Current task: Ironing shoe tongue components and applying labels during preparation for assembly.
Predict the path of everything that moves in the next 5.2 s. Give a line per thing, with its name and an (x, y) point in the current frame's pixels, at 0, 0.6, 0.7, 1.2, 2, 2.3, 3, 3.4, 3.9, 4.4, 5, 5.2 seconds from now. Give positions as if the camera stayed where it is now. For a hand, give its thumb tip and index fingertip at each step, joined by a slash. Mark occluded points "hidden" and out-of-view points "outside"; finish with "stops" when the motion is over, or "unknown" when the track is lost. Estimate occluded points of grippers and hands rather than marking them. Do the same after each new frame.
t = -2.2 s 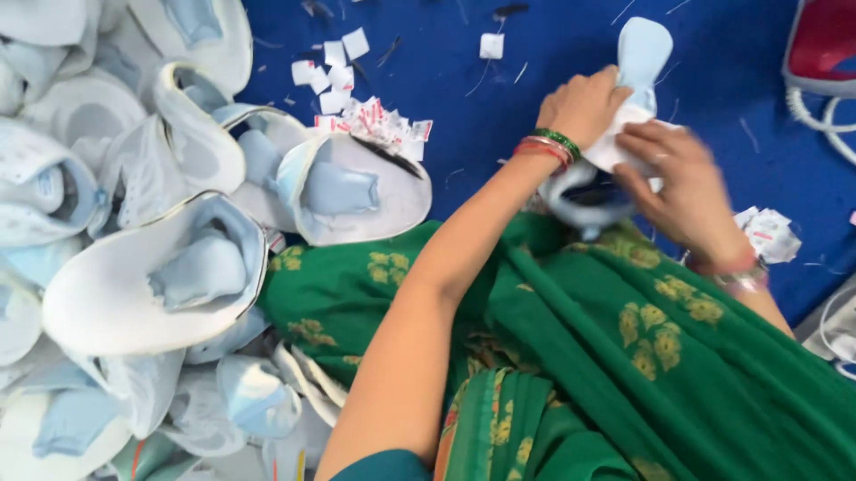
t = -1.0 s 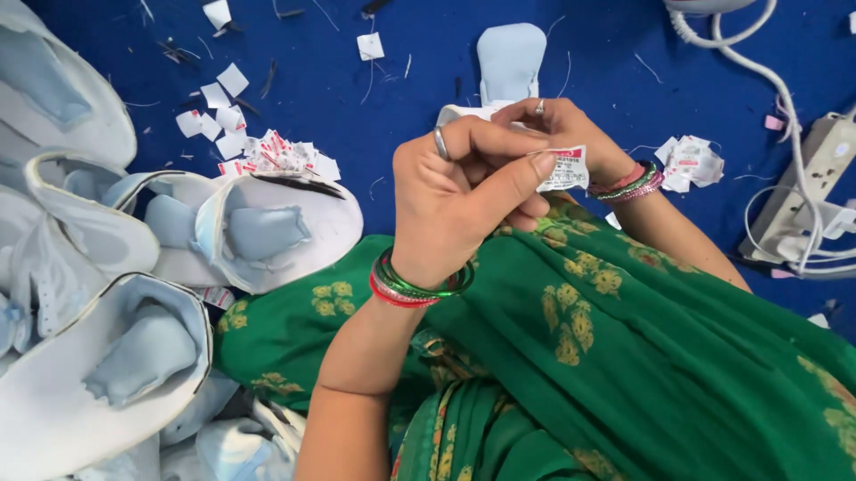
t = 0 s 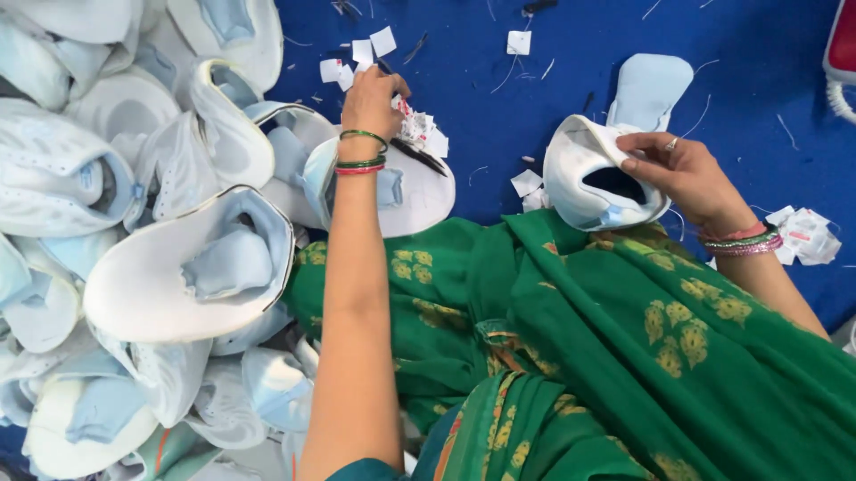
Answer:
red and white electric iron: (843, 47) (843, 47) (843, 47) (843, 47) (843, 47) (843, 47) (843, 47) outside (829, 112) (790, 98) (838, 71) (774, 83)
white shoe upper with light blue tongue: (605, 160) (610, 164) (609, 164) (604, 172) (613, 182) (623, 187) (627, 199) (632, 194) (633, 193) (625, 186) (629, 183) (632, 182)
small white label with red print: hidden hidden hidden (411, 93) (655, 97) (671, 98) (665, 106) (671, 99) hidden hidden (675, 98) hidden
left hand: (395, 106)/(406, 90) (391, 126)/(389, 107) (390, 123)/(385, 112) (406, 91)/(406, 85) (641, 86)/(644, 78) (662, 90)/(663, 82) (615, 150)/(648, 109) (618, 145)/(653, 102) (629, 141)/(658, 103) (675, 216)/(657, 163) (674, 216)/(655, 164) (677, 226)/(657, 163)
right hand: (629, 165)/(621, 146) (627, 168)/(620, 150) (626, 168)/(619, 150) (630, 169)/(614, 158) (624, 171)/(661, 124) (652, 161)/(679, 108) (680, 159)/(695, 123) outside (687, 123)/(750, 89) (691, 108)/(763, 66) (726, 91)/(796, 47) (695, 95)/(761, 52)

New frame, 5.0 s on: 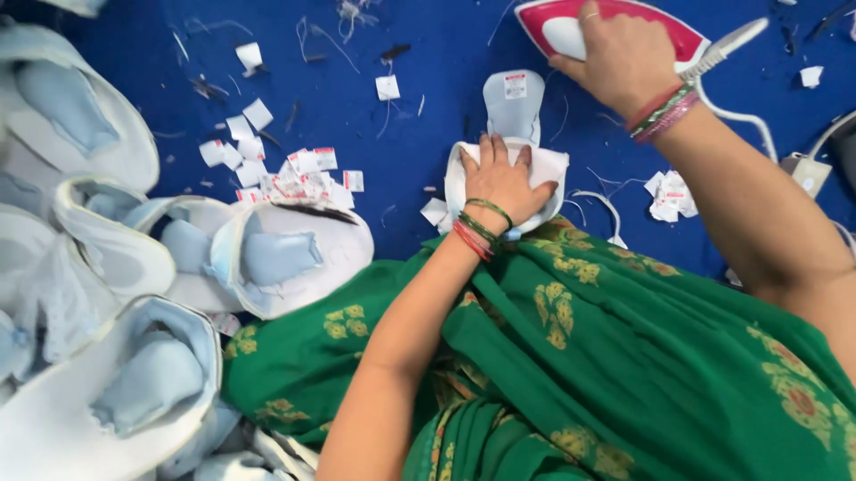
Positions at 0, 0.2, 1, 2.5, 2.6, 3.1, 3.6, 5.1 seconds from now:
red and white electric iron: (609, 37) (564, 64) outside (685, 72) stops
white shoe upper with light blue tongue: hidden hidden hidden (536, 115) (540, 112) (534, 177) (516, 188) (506, 190)
small white label with red print: hidden hidden hidden hidden hidden hidden (688, 194) (491, 130)
left hand: (554, 187)/(524, 146) (558, 195)/(525, 145) outside (515, 157)/(502, 124) (520, 151)/(510, 139) (557, 154)/(546, 120) (538, 186)/(543, 186) (487, 128)/(487, 130)
right hand: (551, 71)/(588, 20) (526, 81)/(563, 32) outside (578, 121)/(556, 111) (598, 114)/(604, 90) (555, 207)/(545, 194) (677, 207)/(691, 192) (588, 129)/(586, 130)

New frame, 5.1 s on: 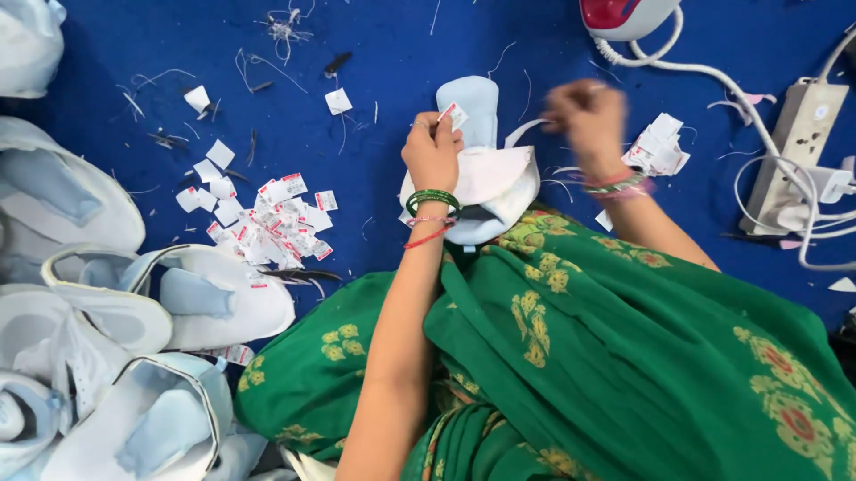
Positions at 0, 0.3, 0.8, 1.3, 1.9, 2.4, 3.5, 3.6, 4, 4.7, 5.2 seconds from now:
red and white electric iron: (626, 17) (626, 17) (626, 17) (626, 17) (578, 42) (505, 92) (478, 74) (472, 100) (567, 4) (637, 7) (635, 2)
white shoe upper with light blue tongue: (479, 176) (476, 185) (472, 189) (479, 190) (477, 186) (467, 184) (466, 176) (466, 183) (477, 150) hidden hidden
white shoe upper with light blue tongue: (114, 274) (114, 274) (114, 274) (114, 274) (114, 274) (114, 274) (114, 274) (114, 274) (114, 274) (117, 292) (111, 235)
small white label with red print: (453, 116) (472, 110) (465, 104) (470, 106) (468, 105) hidden hidden hidden hidden hidden hidden
left hand: (449, 115)/(450, 116) (462, 109)/(462, 108) (457, 114)/(444, 84) (460, 158)/(465, 116) (454, 153)/(462, 114) (515, 181)/(481, 141) (524, 192)/(486, 148) (524, 194)/(486, 150) (468, 75)/(459, 31) (130, 300)/(64, 325) (27, 329)/outside
right hand: (555, 99)/(553, 99) (509, 150)/(513, 115) (485, 160)/(469, 107) (494, 155)/(491, 102) (562, 41)/outside (474, 88)/(500, 40) (452, 108)/(470, 58) (447, 109)/(468, 63) (562, 3)/outside (648, 28)/outside (534, 111)/(534, 94)

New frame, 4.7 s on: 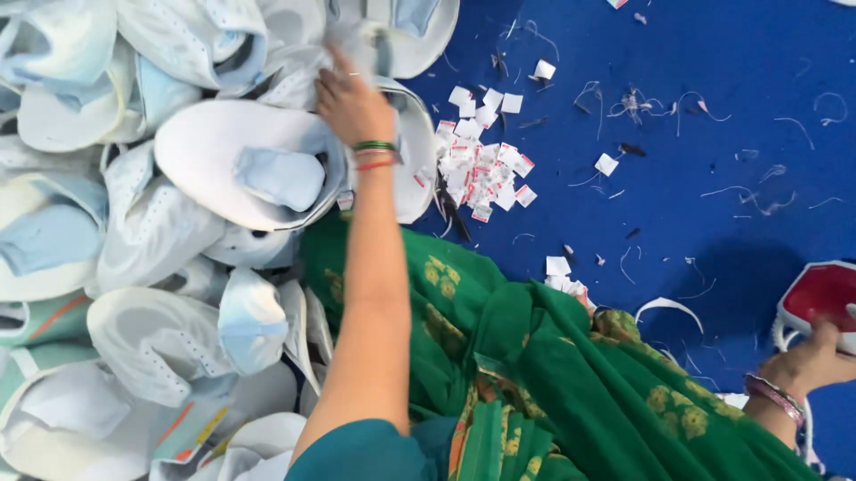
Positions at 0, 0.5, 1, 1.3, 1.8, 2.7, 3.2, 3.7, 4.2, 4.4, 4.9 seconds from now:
red and white electric iron: (820, 305) outside outside outside outside outside outside outside (796, 259) (773, 270) (762, 266)
white shoe upper with light blue tongue: (350, 60) (484, 43) (720, 229) (714, 263) (670, 249) (652, 272) (657, 277) (662, 283) (655, 281) stops
small white label with red print: hidden hidden hidden hidden (571, 248) (695, 239) (710, 237) (714, 236) (708, 238) hidden hidden
left hand: (370, 76)/(332, 38) (426, 27)/outside (694, 215)/(698, 167) (734, 230)/(702, 228) (558, 253)/(572, 247) (690, 230)/(690, 227) (685, 236)/(704, 225) (664, 241)/(701, 230) (663, 245)/(697, 234) (671, 255)/(690, 245) (675, 323)/(680, 295)
right hand: (810, 322)/(851, 315) (714, 284)/(726, 276) (759, 231)/(746, 206) (760, 277)/(774, 256) (652, 250)/(652, 221) (649, 269)/(696, 257) (653, 271)/(712, 244) (753, 296)/(796, 309) (765, 257)/(821, 250) (730, 251)/(776, 235) (725, 247)/(768, 235)

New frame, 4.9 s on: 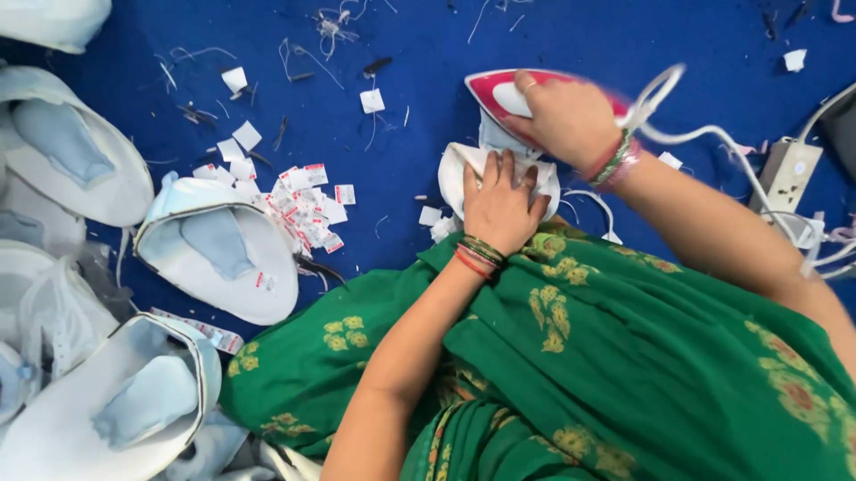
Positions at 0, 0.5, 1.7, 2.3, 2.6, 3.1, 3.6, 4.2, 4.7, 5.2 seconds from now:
red and white electric iron: (542, 110) (555, 86) (659, 29) (619, 22) stops
white shoe upper with light blue tongue: (217, 249) (217, 249) (217, 249) (217, 249) (217, 249) (217, 249) (212, 231) (254, 181) (435, 152) (488, 181)
small white label with red print: (265, 282) (265, 282) (265, 282) (265, 282) (249, 266) (236, 261) (199, 224) (238, 196) (450, 153) (468, 111)
curved white fabric strip: (544, 147) (544, 147) (544, 147) (544, 147) (556, 125) hidden hidden hidden hidden hidden
right hand: (518, 103)/(538, 58) (520, 84)/(536, 37) (642, 56)/(664, 36) (536, 152)/(533, 130) (553, 149)/(555, 145) (550, 164)/(554, 149) (502, 172)/(499, 153) (336, 160)/(301, 148) (518, 132)/(510, 71) (507, 216)/(489, 185)

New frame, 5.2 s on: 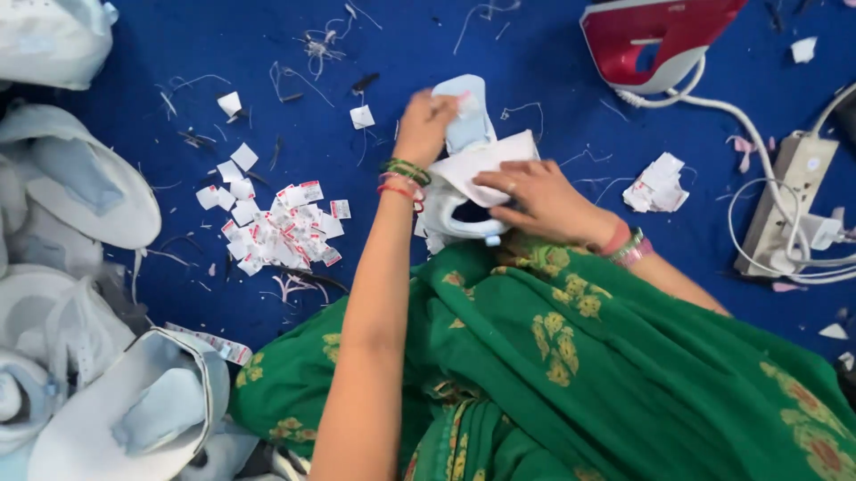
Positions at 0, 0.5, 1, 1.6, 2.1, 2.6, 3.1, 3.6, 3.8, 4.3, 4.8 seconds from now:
red and white electric iron: (655, 43) (655, 43) (655, 43) (655, 43) (655, 43) (575, 29) (551, 70) (536, 71) (548, 74) (522, 56) outside
white shoe upper with light blue tongue: (479, 174) (485, 155) (493, 151) (493, 151) (493, 156) (495, 160) (494, 160) (494, 164) (493, 160) (494, 154) hidden
small white label with red print: (461, 102) (472, 78) (488, 71) (486, 70) (483, 73) (487, 75) (497, 68) hidden hidden hidden hidden
left hand: (458, 108)/(458, 107) (458, 75)/(459, 70) (477, 65)/(476, 65) (476, 109)/(477, 77) (467, 134)/(478, 86) (470, 130)/(481, 87) (532, 142)/(491, 112) (552, 172)/(527, 136) (545, 172)/(529, 135) (544, 176)/(529, 135) outside
right hand: (497, 210)/(479, 178) (480, 167)/(466, 155) (486, 151)/(493, 103) (485, 149)/(488, 78) (588, 101)/(619, 78) (576, 44)/(606, 17) (521, 64)/(561, 33) (511, 70)/(546, 38) (514, 101)/(541, 61) (490, 65)/(527, 31) outside

